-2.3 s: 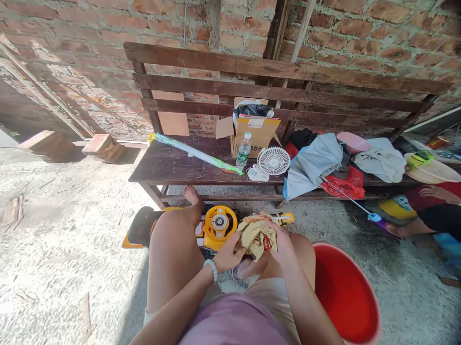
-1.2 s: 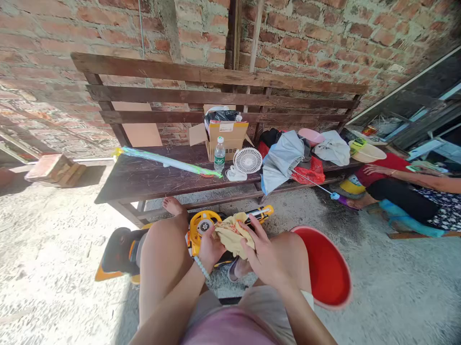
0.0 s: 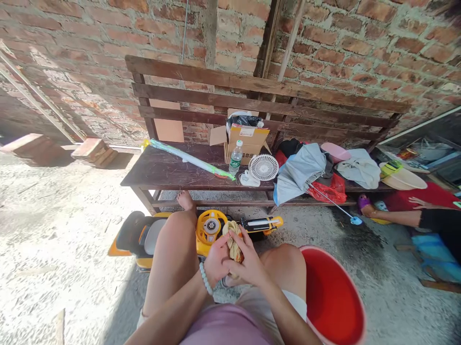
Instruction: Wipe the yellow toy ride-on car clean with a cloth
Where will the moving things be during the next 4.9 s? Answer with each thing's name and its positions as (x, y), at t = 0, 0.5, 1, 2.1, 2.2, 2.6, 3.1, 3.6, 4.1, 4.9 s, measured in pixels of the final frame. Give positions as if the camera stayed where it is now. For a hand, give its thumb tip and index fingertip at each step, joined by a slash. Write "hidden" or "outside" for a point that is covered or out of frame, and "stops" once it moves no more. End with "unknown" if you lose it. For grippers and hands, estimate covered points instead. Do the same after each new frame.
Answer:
pale yellow cloth: (233, 241) (240, 222) (271, 223) (243, 225) (249, 224) (251, 227) (247, 224) (244, 219) (270, 225) (268, 231)
left hand: (231, 233)/(240, 231) (218, 251)/(219, 232) (218, 253)/(219, 237) (221, 248)/(219, 235) (221, 250)/(220, 236) (224, 251)/(221, 236) stops
right hand: (227, 258)/(231, 232) (243, 223)/(241, 219) (273, 224)/(269, 219) (249, 227)/(244, 221) (256, 228)/(251, 221) (258, 223)/(256, 219) (250, 224)/(249, 220) (241, 225)/(241, 218) (269, 223)/(269, 219) (265, 232)/(269, 223)

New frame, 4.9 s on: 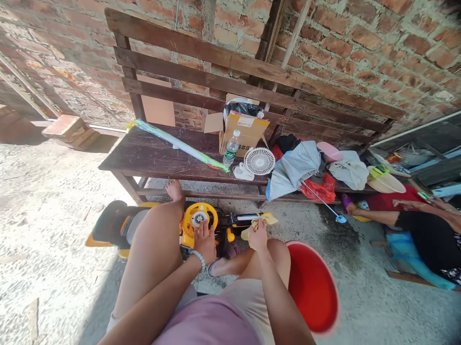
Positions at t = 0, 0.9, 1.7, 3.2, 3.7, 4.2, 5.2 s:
pale yellow cloth: (258, 226) (249, 229) (261, 228) (264, 224) (245, 230) (268, 204) (240, 234)
right hand: (254, 228)/(259, 218) (247, 235)/(245, 228) (257, 224)/(255, 222) (265, 215)/(268, 214) (239, 240)/(241, 225) (270, 209)/(268, 201) (239, 234)/(238, 227)

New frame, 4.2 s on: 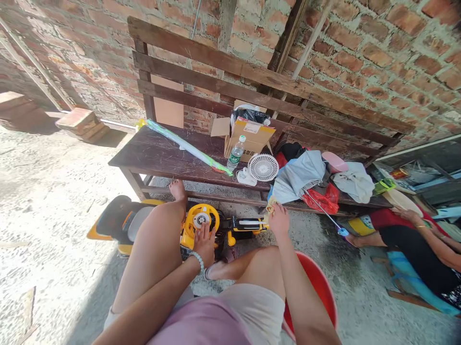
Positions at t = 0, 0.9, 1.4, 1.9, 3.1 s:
pale yellow cloth: (269, 210) (241, 239) (249, 235) hidden (244, 243)
right hand: (272, 216)/(270, 207) (240, 238)/(238, 231) (252, 230)/(254, 224) unknown

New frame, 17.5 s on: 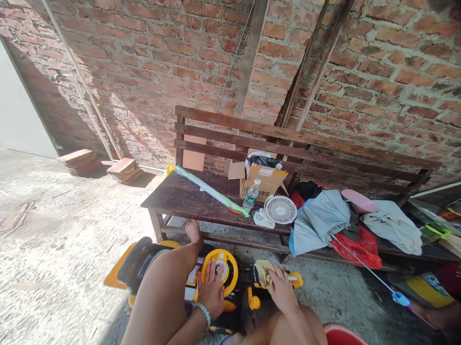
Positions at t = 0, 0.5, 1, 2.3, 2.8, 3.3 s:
pale yellow cloth: (264, 272) (273, 274) (281, 277) (295, 275) (265, 286) (248, 269)
left hand: (220, 289)/(222, 266) (218, 288)/(220, 265) (215, 288)/(220, 265) (215, 282)/(220, 265) (216, 284)/(219, 264) (218, 285)/(221, 264)
right hand: (273, 285)/(266, 272) (282, 281)/(272, 275) (291, 282)/(280, 276) (301, 277)/(300, 268) (259, 284)/(260, 279) (251, 275)/(248, 263)

